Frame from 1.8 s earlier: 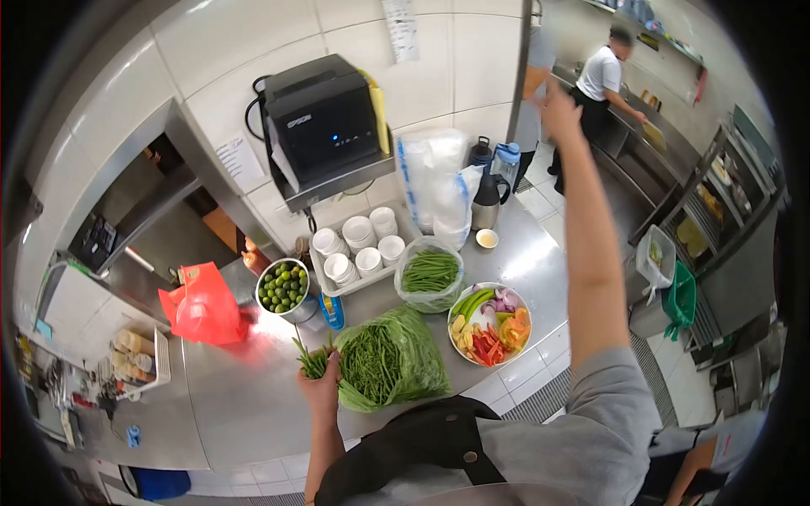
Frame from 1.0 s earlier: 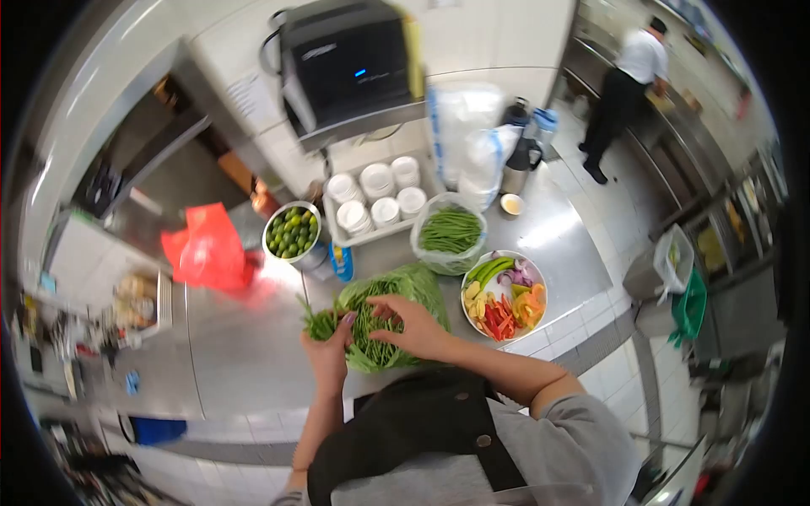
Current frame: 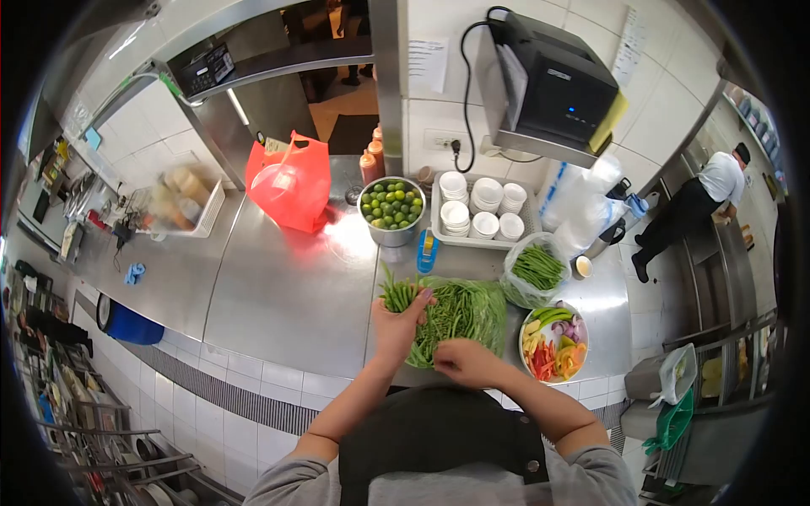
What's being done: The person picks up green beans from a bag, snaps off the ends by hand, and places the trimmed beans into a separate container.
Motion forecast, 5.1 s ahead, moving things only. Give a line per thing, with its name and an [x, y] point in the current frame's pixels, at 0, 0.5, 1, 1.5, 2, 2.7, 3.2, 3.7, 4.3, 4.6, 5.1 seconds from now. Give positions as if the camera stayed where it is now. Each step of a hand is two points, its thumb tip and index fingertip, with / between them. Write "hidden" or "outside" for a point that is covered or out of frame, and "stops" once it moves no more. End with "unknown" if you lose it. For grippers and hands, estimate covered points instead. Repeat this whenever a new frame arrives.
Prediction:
large bunch of green beans: [401, 296] [380, 287] [402, 307] [441, 362] [446, 343] [448, 308] [423, 296] [439, 295] [424, 279] [440, 282] [415, 275]
left hand: [427, 292]/[425, 292] [397, 285]/[401, 287] [425, 311]/[422, 306] [457, 379]/[458, 374] [466, 351]/[459, 352] [468, 320]/[464, 320] [445, 300]/[444, 300] [459, 297]/[457, 291] [450, 281]/[449, 277] [463, 286]/[457, 281] [440, 271]/[436, 266]
right hand: [440, 368]/[441, 363] [430, 325]/[434, 322] [452, 312]/[457, 301] [469, 318]/[464, 310] [465, 335]/[467, 312] [469, 297]/[470, 294] [468, 297]/[469, 294] [481, 293]/[483, 287] [490, 273]/[492, 267] [476, 276]/[477, 277] [458, 314]/[457, 306]

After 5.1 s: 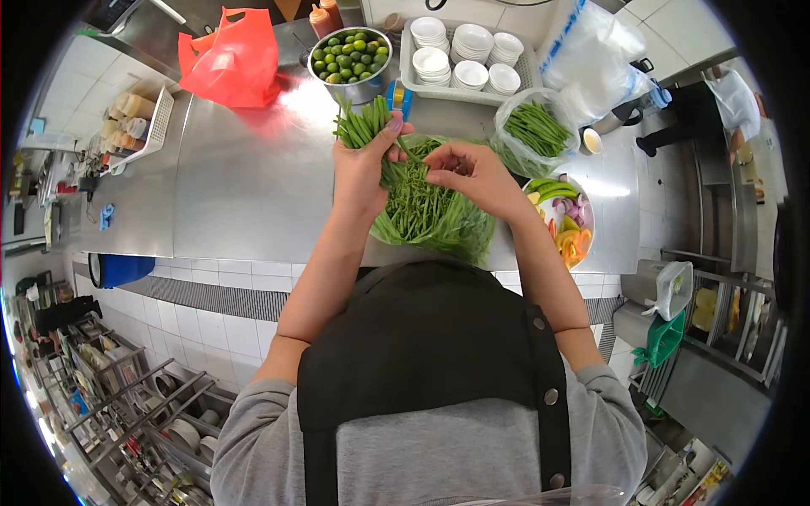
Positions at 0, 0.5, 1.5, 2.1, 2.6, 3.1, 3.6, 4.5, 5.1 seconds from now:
large bunch of green beans: [364, 129] [346, 140] [373, 148] [376, 146] [356, 145] [363, 168] [366, 164] [351, 147] [347, 155]
left hand: [398, 121]/[394, 116] [381, 124]/[377, 125] [405, 157]/[401, 151] [408, 155]/[405, 143] [375, 133]/[374, 123] [370, 145]/[373, 146] [389, 150]/[388, 153] [381, 140]/[376, 136] [378, 138]/[372, 137]
right hand: [429, 179]/[429, 168] [432, 138]/[438, 136] [428, 135]/[425, 139] [442, 157]/[454, 156] [417, 159]/[415, 166] [432, 166]/[441, 170] [433, 138]/[431, 132] [433, 211]/[433, 189] [441, 163]/[450, 169]

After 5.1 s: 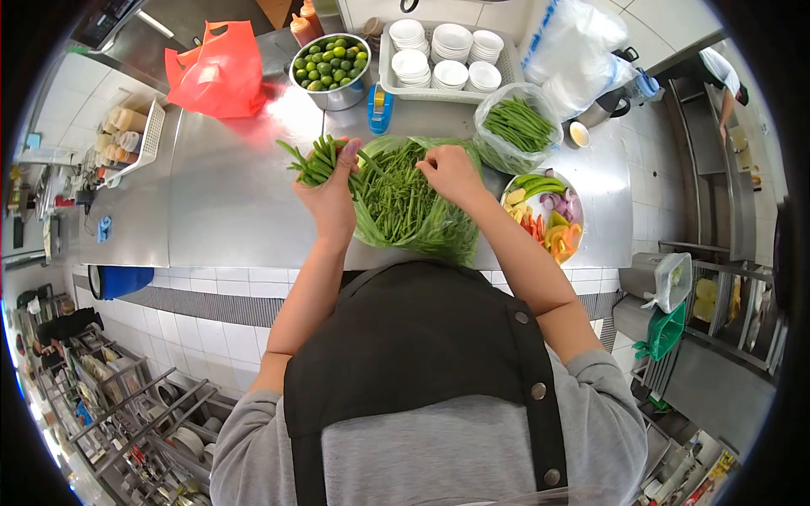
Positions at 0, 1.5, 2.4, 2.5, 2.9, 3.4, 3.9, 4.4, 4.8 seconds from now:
large bunch of green beans: [321, 162] [371, 169] [304, 176] [304, 177] [341, 211] [367, 184] [391, 167] [340, 149] [341, 163]
left hand: [351, 143]/[346, 142] [401, 177]/[392, 172] [310, 155]/[306, 156] [308, 157]/[306, 157] [349, 200]/[347, 188] [400, 191]/[391, 186] [406, 173]/[396, 160] [360, 140]/[358, 135] [352, 149]/[357, 145]
right hand: [420, 164]/[430, 170] [415, 160]/[413, 160] [396, 164]/[392, 157] [400, 179]/[395, 173] [380, 208]/[378, 202] [435, 147]/[431, 146] [435, 155]/[429, 157] [396, 183]/[397, 182] [393, 211]/[388, 205]

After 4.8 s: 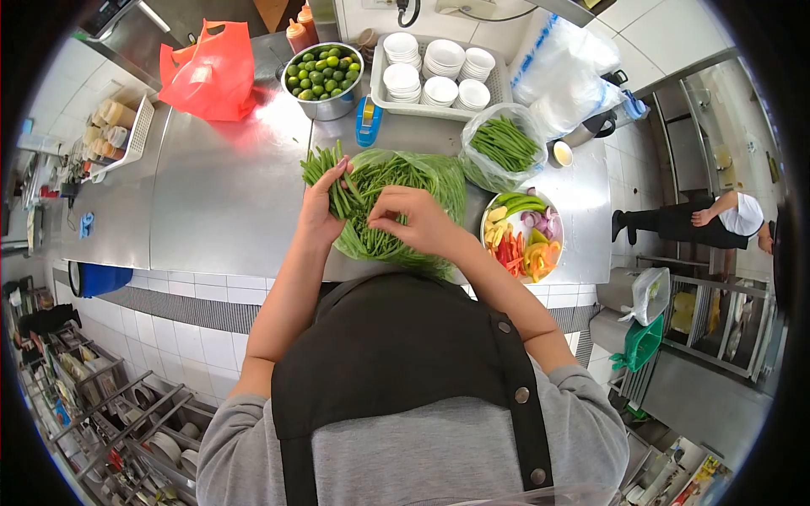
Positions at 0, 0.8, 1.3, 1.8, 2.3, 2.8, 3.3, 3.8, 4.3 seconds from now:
large bunch of green beans: [329, 176] [405, 240] [517, 125] hidden hidden hidden hidden hidden hidden
clear plastic bag of trimmed beans: [502, 145] [502, 145] [503, 145] [500, 149] [502, 147] [492, 126] [485, 150] stops
left hand: [341, 163]/[345, 158] [419, 267]/[419, 238] [487, 165]/[473, 137] [497, 134]/[511, 113] [500, 131]/[500, 103] [554, 184]/[567, 179] unknown
right hand: [378, 227]/[375, 221] [385, 237]/[374, 226] [515, 126]/[520, 114] [506, 144]/[506, 131] [510, 146]/[510, 123] [528, 139]/[530, 122] [503, 136]/[501, 114] [489, 148]/[485, 122] [468, 154]/[464, 124]

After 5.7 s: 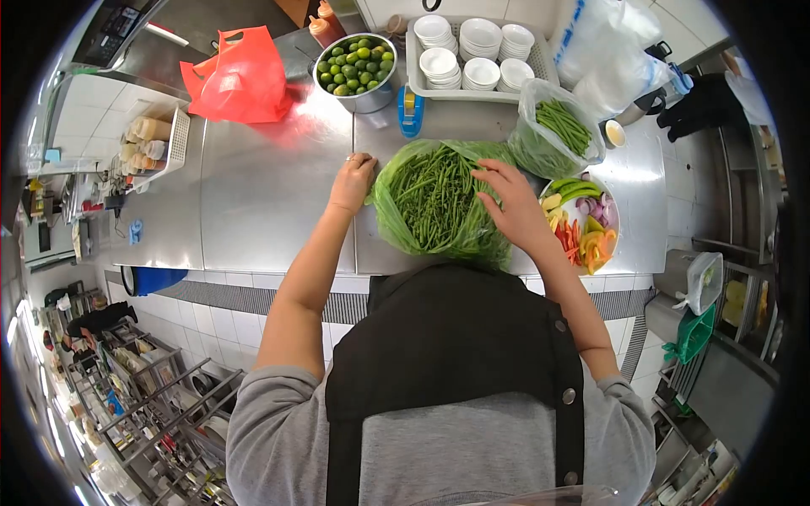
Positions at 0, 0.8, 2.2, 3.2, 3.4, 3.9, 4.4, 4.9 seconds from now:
small bunch of green beans: hidden [424, 175] [410, 176] [393, 178] [392, 171] [422, 184] [377, 171] [384, 162]
left hand: [371, 169]/[376, 160] [413, 185]/[415, 175] [383, 149]/[396, 145] [404, 183]/[393, 182] [411, 174]/[403, 173] [433, 187]/[429, 184] [392, 155]/[394, 156] [389, 157]/[385, 159]
right hand: [484, 196]/[478, 175] [447, 185]/[440, 172] [438, 200]/[438, 204] [434, 212]/[460, 217] [447, 195]/[453, 187] [452, 171]/[452, 178] [460, 189]/[458, 185] [440, 171]/[448, 175]

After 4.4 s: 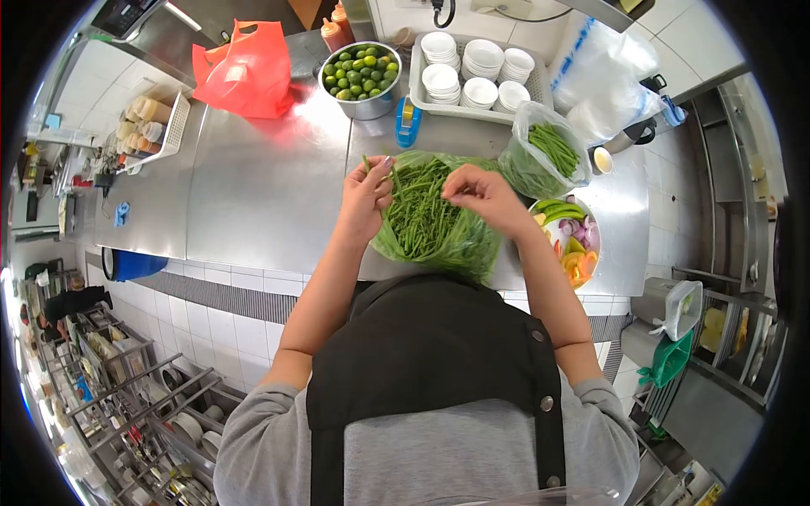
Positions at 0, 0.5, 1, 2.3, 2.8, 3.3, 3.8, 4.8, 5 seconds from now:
small bunch of green beans: [372, 175] [381, 166] [375, 188] [400, 233] [387, 216] [372, 194] [381, 189] [390, 185] [367, 171]
left hand: [388, 161]/[390, 162] [386, 161]/[382, 163] [372, 162]/[379, 176] [411, 238]/[395, 238] [417, 227]/[402, 215] [381, 183]/[389, 196] [409, 187]/[411, 181] [425, 184]/[425, 189] [401, 160]/[401, 161]
right hand: [451, 199]/[449, 194] [433, 180]/[440, 185] [427, 239]/[410, 234] [450, 202]/[436, 181] [459, 209]/[441, 192] [424, 203]/[422, 194] [430, 179]/[430, 179] [442, 179]/[456, 183] [430, 198]/[444, 210]

